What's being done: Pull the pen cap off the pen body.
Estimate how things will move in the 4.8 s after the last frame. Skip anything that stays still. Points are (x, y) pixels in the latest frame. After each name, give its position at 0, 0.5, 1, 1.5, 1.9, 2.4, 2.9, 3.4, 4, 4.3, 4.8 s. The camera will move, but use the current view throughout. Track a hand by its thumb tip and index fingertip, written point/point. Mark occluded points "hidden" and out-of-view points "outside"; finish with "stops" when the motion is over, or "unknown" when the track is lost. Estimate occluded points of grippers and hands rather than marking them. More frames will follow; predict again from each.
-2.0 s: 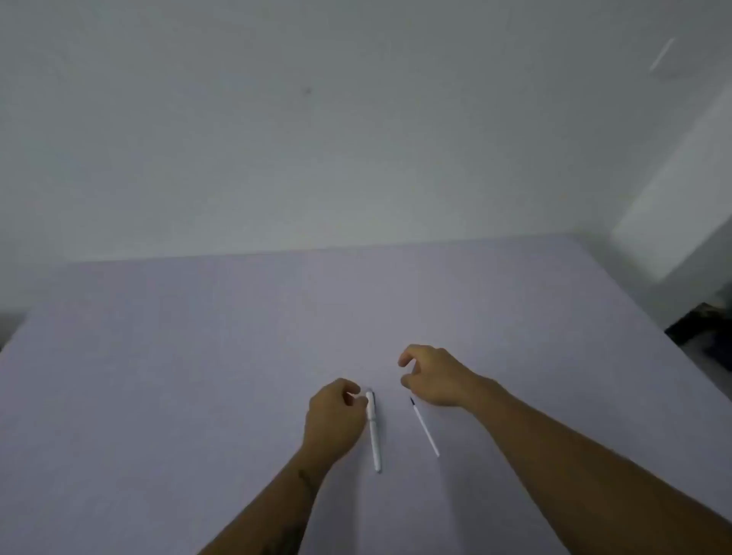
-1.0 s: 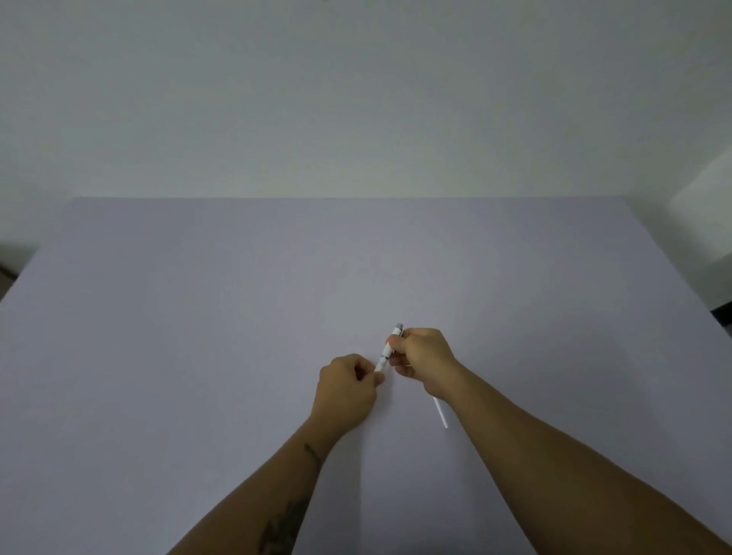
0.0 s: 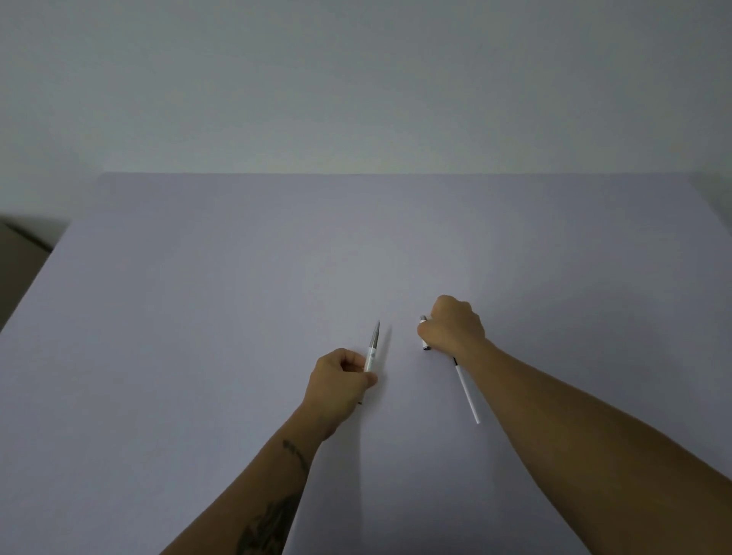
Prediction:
white pen body: (366, 371) (385, 361) (395, 361) (394, 362) (389, 369) (379, 379) (384, 388) (391, 405) (389, 411) (390, 414) (386, 409)
silver pen tip section: (375, 335) (406, 326) (421, 320) (423, 324) (415, 333) (415, 331) (416, 333) (405, 345) stops
left hand: (373, 378)/(368, 372) (389, 362)/(387, 357) (390, 356)/(402, 354) (399, 358)/(400, 355) (376, 358)/(394, 363) (377, 356)/(398, 363) (388, 368)/(401, 368) (394, 390)/(400, 383) (391, 395)/(398, 390) (392, 397)/(400, 393) (389, 392)/(395, 389)
right hand: (431, 324)/(441, 325) (401, 323)/(399, 335) (419, 322)/(411, 329) (417, 319)/(410, 330) (415, 335)/(398, 335) (414, 335)/(396, 332) (415, 339)/(397, 338) (408, 344)/(393, 351) (397, 344)/(392, 357) (410, 350)/(391, 358) (405, 347)/(395, 355)

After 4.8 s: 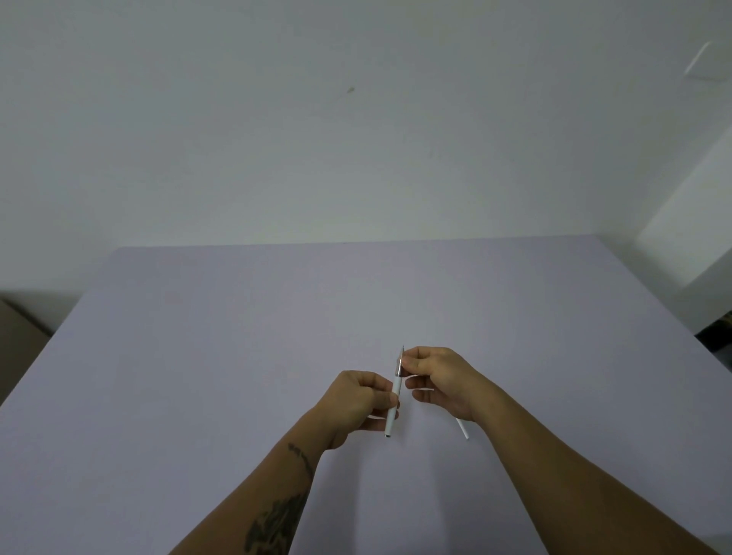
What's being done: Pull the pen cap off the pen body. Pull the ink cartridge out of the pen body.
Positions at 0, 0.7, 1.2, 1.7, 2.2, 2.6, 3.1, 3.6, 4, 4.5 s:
white pen body: (392, 407) (390, 407) (388, 408) (384, 409) (382, 399) (383, 397) (380, 392) (369, 395) (366, 405) (385, 400)
silver pen tip section: (400, 364) (400, 365) (398, 365) (396, 365) (391, 357) (397, 349) (424, 329) (399, 365) hidden hidden
clear cartridge with dark ink: hidden hidden hidden hidden hidden hidden (383, 354) (370, 363) (364, 373) (393, 369)
left hand: (393, 399)/(396, 398) (390, 399)/(395, 398) (388, 399)/(393, 398) (385, 401)/(389, 400) (381, 390)/(387, 389) (384, 389)/(388, 388) (379, 389)/(382, 385) (368, 392)/(374, 390) (364, 401)/(371, 400) (387, 393)/(391, 394)
right hand: (401, 361)/(394, 369) (394, 360)/(392, 369) (395, 363)/(389, 370) (398, 364)/(385, 369) (386, 356)/(382, 364) (402, 350)/(386, 349) (427, 330)/(417, 328) (406, 369)/(403, 363) (400, 366)/(402, 358) (404, 378)/(396, 374)

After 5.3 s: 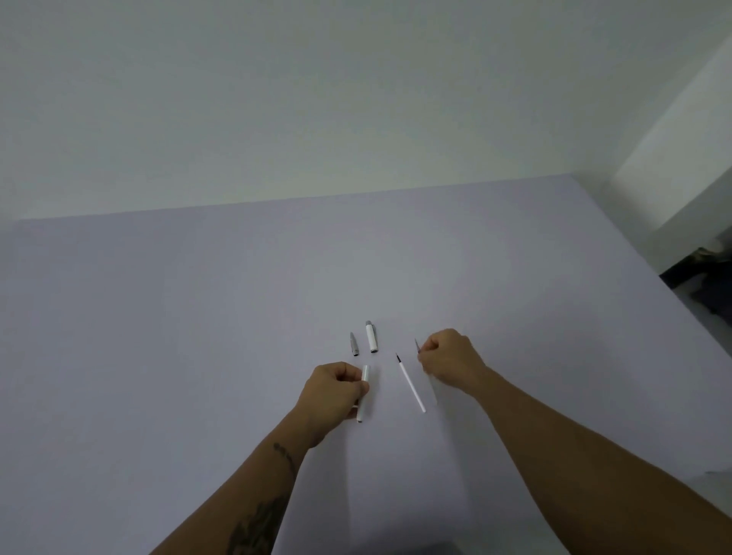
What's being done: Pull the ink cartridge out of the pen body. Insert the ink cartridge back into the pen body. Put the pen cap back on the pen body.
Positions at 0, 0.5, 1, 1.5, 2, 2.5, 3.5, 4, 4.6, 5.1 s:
white pen body: (363, 394) (359, 398) (353, 401) (349, 397) (341, 399) (327, 398) (304, 397) (299, 402) (290, 407) (294, 397)
silver pen tip section: (353, 344) (353, 344) (353, 344) (353, 344) (353, 344) hidden hidden (324, 334) (319, 361) (310, 368)
white ink cartridge: (411, 383) (411, 383) (404, 380) (386, 344) (359, 347) (333, 361) (305, 361) (304, 368) (305, 382) hidden
left hand: (363, 385)/(367, 387) (357, 391)/(364, 392) (352, 395)/(359, 395) (348, 390)/(356, 389) (342, 394)/(349, 392) (328, 392)/(334, 389) (304, 390)/(310, 388) (300, 398)/(304, 396) (290, 408)/(296, 408) (294, 400)/(300, 398)
right hand: (429, 361)/(427, 369) (427, 364)/(430, 368) (408, 380)/(411, 379) (392, 345)/(386, 354) (364, 349)/(361, 361) (339, 351)/(338, 359) (339, 340)/(347, 338) (332, 329)/(324, 337) (328, 353)/(318, 361) (312, 362)/(313, 372)

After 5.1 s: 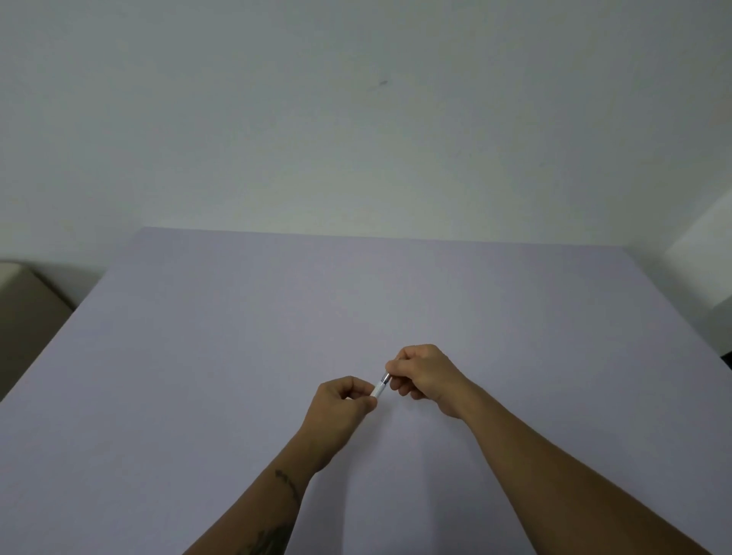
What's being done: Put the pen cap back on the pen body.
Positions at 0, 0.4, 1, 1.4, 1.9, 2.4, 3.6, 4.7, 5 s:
white pen body: (373, 397) (377, 387) (381, 384) (380, 385) (377, 390) (375, 391) (372, 390) (378, 395) (383, 398)
silver pen tip section: (389, 374) (395, 362) (400, 362) (397, 359) (396, 357) (390, 353) (389, 354) (390, 356) (395, 359)
left hand: (372, 400)/(378, 399) (377, 386)/(383, 387) (381, 385)/(385, 384) (379, 386)/(385, 385) (380, 383)/(385, 383) (377, 382)/(383, 382) (376, 383)/(381, 381) (385, 387)/(387, 384) (390, 391)/(391, 388)
right hand: (390, 369)/(391, 378) (400, 354)/(394, 356) (395, 347)/(407, 368) (398, 362)/(386, 360) (398, 356)/(386, 354) (384, 349)/(388, 357) (383, 352)/(383, 358) (390, 353)/(377, 359) (387, 354)/(399, 365)

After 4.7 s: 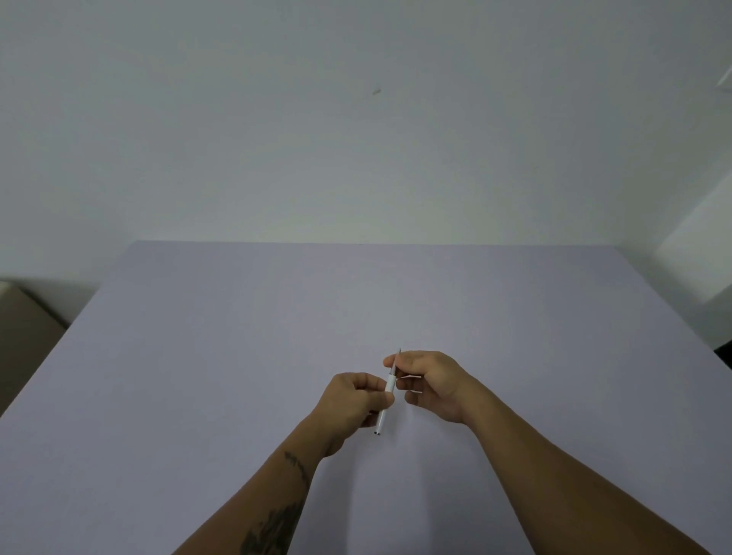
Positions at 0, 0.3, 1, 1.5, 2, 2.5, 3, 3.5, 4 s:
white pen body: (384, 405) (389, 408) (389, 413) (388, 413) (390, 413) (387, 410) (386, 412) (397, 415) (408, 396)
silver pen tip section: (395, 365) (400, 367) (403, 373) (401, 373) (405, 375) (401, 370) (403, 374) (416, 380) (413, 360)
left hand: (391, 396)/(392, 394) (396, 401)/(397, 398) (395, 407)/(397, 403) (394, 405)/(396, 403) (397, 405)/(399, 403) (393, 402)/(396, 399) (390, 404)/(395, 402) (399, 406)/(405, 407) (408, 389)/(412, 388)
right hand: (394, 362)/(382, 369) (392, 363)/(404, 374) (403, 374)/(394, 373) (403, 371)/(388, 371) (401, 369)/(399, 378) (404, 368)/(403, 374) (402, 372)/(394, 375) (412, 379)/(409, 385) (469, 369)/(457, 362)

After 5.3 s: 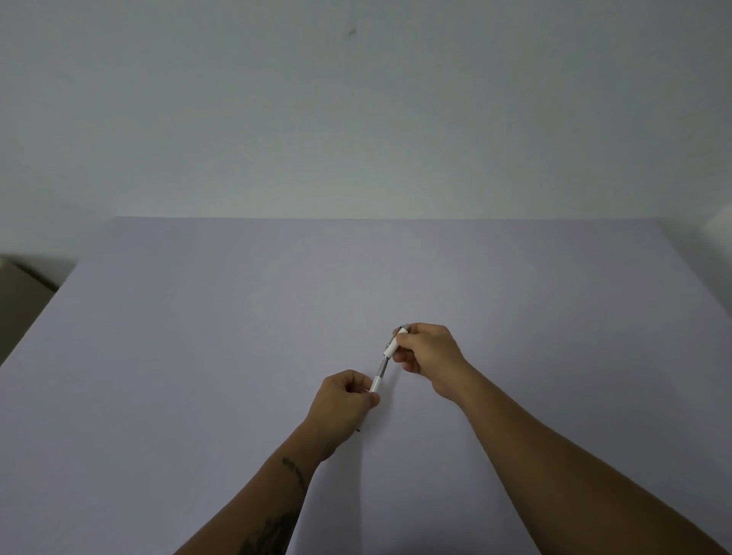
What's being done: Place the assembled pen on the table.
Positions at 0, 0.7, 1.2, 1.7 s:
white pen body: (369, 402) (368, 375) (403, 394) (410, 445)
white pen cap: (397, 341) (384, 341) (406, 347) (403, 394)
left hand: (376, 396)/(376, 395) (373, 380)/(369, 376) (363, 388)/(358, 366) (357, 437)/(341, 390)
right hand: (402, 342)/(391, 342) (383, 350)/(378, 351) (405, 360)/(404, 344) (408, 411)/(407, 398)

